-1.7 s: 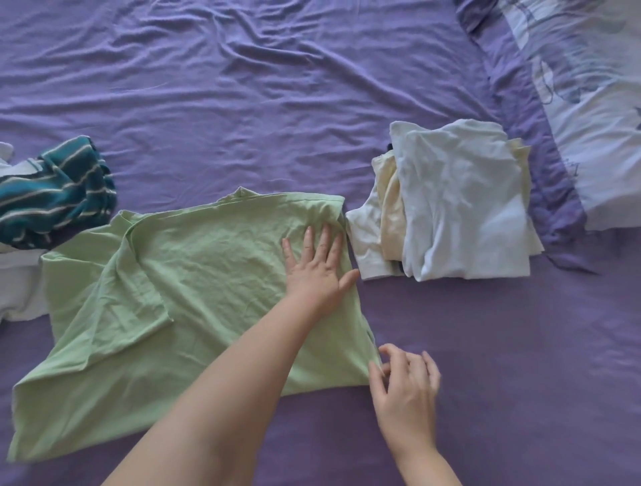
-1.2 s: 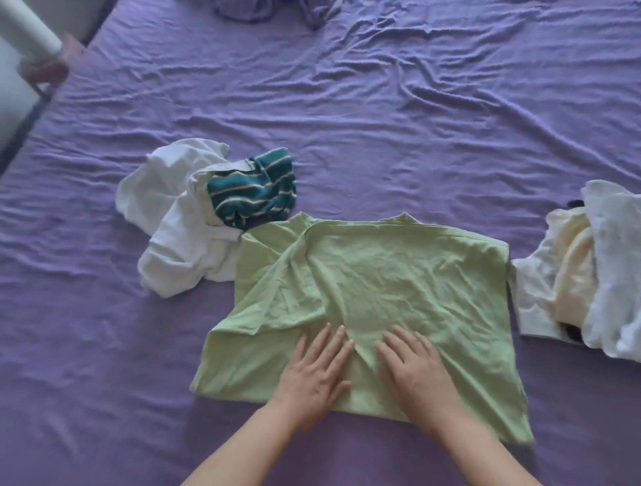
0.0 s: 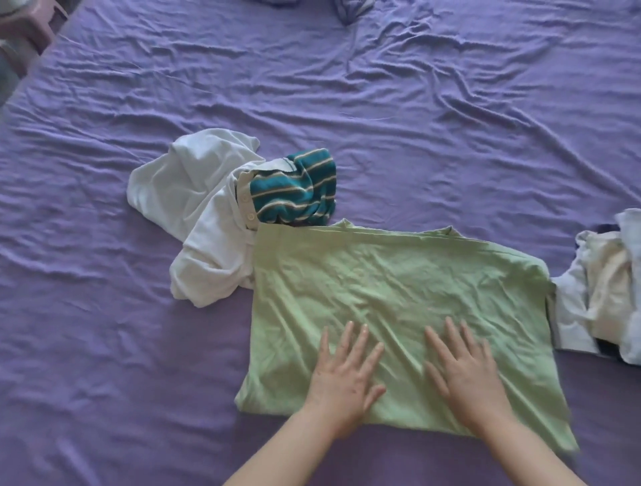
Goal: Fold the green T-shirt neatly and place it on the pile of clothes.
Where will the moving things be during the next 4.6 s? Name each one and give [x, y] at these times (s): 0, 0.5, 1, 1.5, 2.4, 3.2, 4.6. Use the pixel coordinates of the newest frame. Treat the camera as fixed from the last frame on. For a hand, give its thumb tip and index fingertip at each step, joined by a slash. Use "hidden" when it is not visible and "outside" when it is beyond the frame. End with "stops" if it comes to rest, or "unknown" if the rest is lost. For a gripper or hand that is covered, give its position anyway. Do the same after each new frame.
light green T-shirt: [401, 326] [401, 334] [421, 330] [395, 330] [311, 346] [322, 323] [359, 416]
left hand: [381, 390]/[370, 357] [515, 392]/[480, 358] [491, 313]/[476, 324] [439, 336]/[441, 335] [251, 382]/[247, 383] [297, 396]/[294, 400] [290, 371]/[262, 362]
right hand: [426, 350]/[430, 344] [536, 388]/[553, 347] [516, 361]/[492, 307] [511, 284]/[492, 282] [279, 247]/[259, 228] [378, 412]/[352, 390] [395, 333]/[409, 327]

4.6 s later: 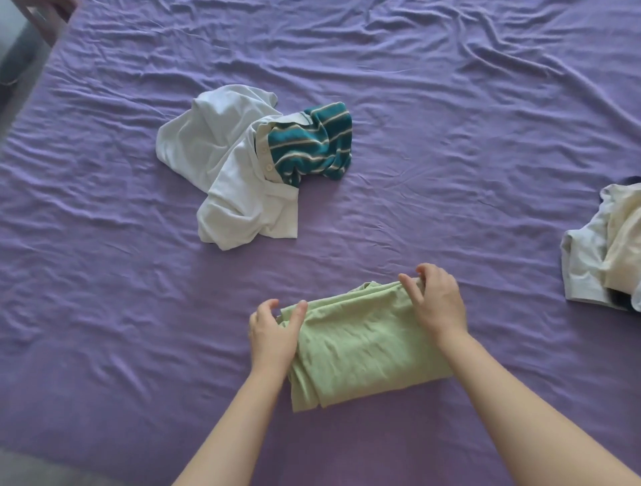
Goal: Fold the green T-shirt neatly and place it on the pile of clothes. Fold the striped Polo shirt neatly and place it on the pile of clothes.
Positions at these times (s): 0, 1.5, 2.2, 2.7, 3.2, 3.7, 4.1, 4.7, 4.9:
light green T-shirt: [363, 343] outside outside outside stops
teal striped polo shirt: [306, 146] [306, 146] [306, 146] [306, 146] [306, 146] [320, 135] [344, 181] hidden hidden
left hand: [302, 307]/[278, 301] outside outside [428, 201]/[421, 176] [258, 148]/[245, 133] [288, 135]/[284, 133] [360, 195]/[360, 192] unknown
right hand: [401, 278]/[416, 274] outside outside [499, 215]/[491, 196] [312, 179]/[308, 154] [302, 156]/[303, 130] [360, 147]/[349, 131] unknown

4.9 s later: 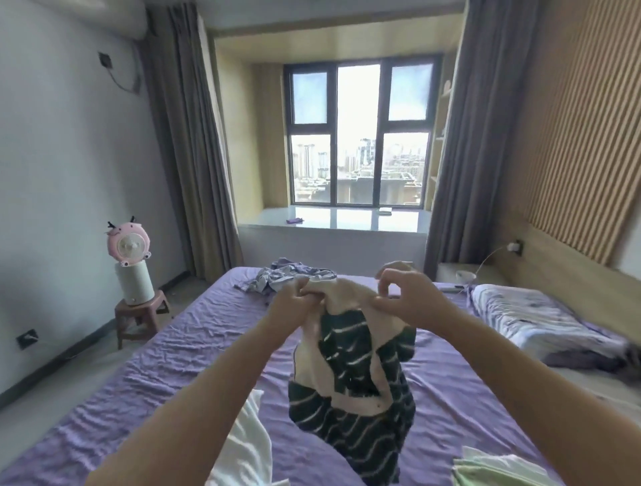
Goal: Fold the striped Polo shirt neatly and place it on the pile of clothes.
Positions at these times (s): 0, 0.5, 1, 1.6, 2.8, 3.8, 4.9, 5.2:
teal striped polo shirt: [353, 376] [291, 389] [190, 379] [141, 442] outside outside outside outside
left hand: [319, 297]/[323, 296] [303, 260]/[306, 264] [175, 237]/[166, 264] [45, 311]/[55, 338] [85, 419]/[94, 415] outside outside outside
right hand: [369, 299]/[381, 300] [341, 350]/[340, 331] [204, 354]/[194, 314] [184, 330]/[180, 342] [275, 457]/[276, 462] outside outside outside

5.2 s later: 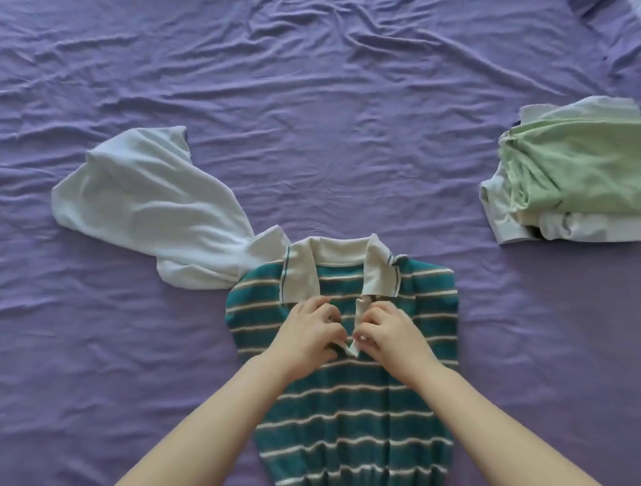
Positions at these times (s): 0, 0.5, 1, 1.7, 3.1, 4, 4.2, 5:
left hand: [339, 349]/[346, 336] [352, 332]/[354, 327] [352, 331]/[350, 329] [342, 339]/[337, 339] [334, 310]/[337, 307] [350, 312]/[339, 310] [340, 319]/[333, 321] [348, 307]/[350, 300]
right hand: [357, 348]/[356, 340] [354, 337]/[355, 333] [351, 324]/[347, 327] [350, 336]/[346, 327] [349, 320]/[349, 311] [349, 302]/[352, 309] [350, 302]/[349, 309] [352, 308]/[347, 306]

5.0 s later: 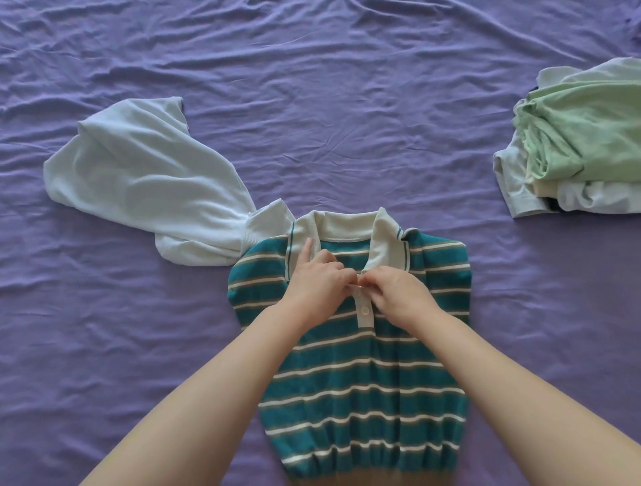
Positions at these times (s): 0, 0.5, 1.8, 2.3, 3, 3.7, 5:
teal striped polo shirt: [359, 349] [358, 349] [373, 335] [363, 338] [361, 349] [349, 341] [365, 374]
left hand: [356, 281]/[357, 275] [354, 283]/[351, 267] [383, 237]/[381, 197] [269, 252]/[267, 218] [290, 293]/[277, 244] [249, 267]/[258, 247] outside
right hand: [360, 282]/[354, 281] [367, 279]/[372, 271] [431, 278]/[406, 246] [341, 292]/[313, 261] [302, 292]/[301, 257] [296, 298]/[299, 264] outside

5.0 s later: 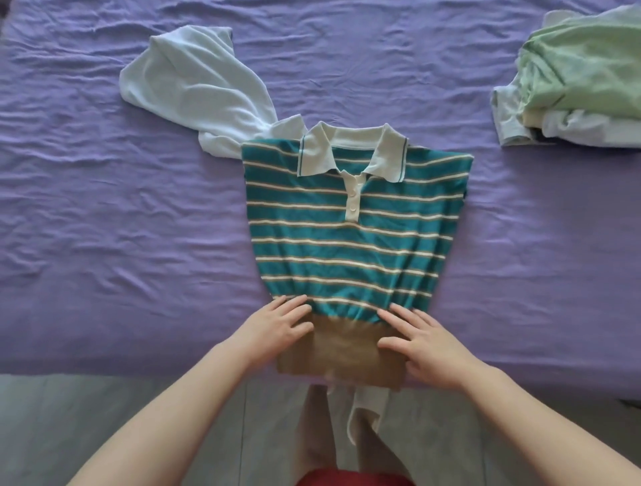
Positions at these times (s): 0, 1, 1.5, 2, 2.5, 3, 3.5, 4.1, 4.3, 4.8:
teal striped polo shirt: [351, 251] [351, 223] [352, 188] [348, 189] [348, 189] [348, 193] [350, 190] [331, 171] [311, 174] [297, 176]
left hand: [294, 332]/[302, 332] [303, 281]/[296, 280] [304, 134]/[298, 152] [306, 196]/[316, 184] [272, 211]/[271, 212] [392, 239]/[398, 238] [450, 252]/[435, 231] [357, 211]/[362, 198] [284, 201]/[285, 185] [264, 165]/[232, 169]
right hand: [418, 380]/[383, 354] [399, 249]/[396, 250] [419, 142]/[421, 147] [370, 196]/[376, 185] [374, 230]/[379, 226] [440, 221]/[425, 190] [448, 170]/[432, 164] [374, 112]/[389, 129] [313, 104]/[327, 124] [289, 145]/[266, 125]

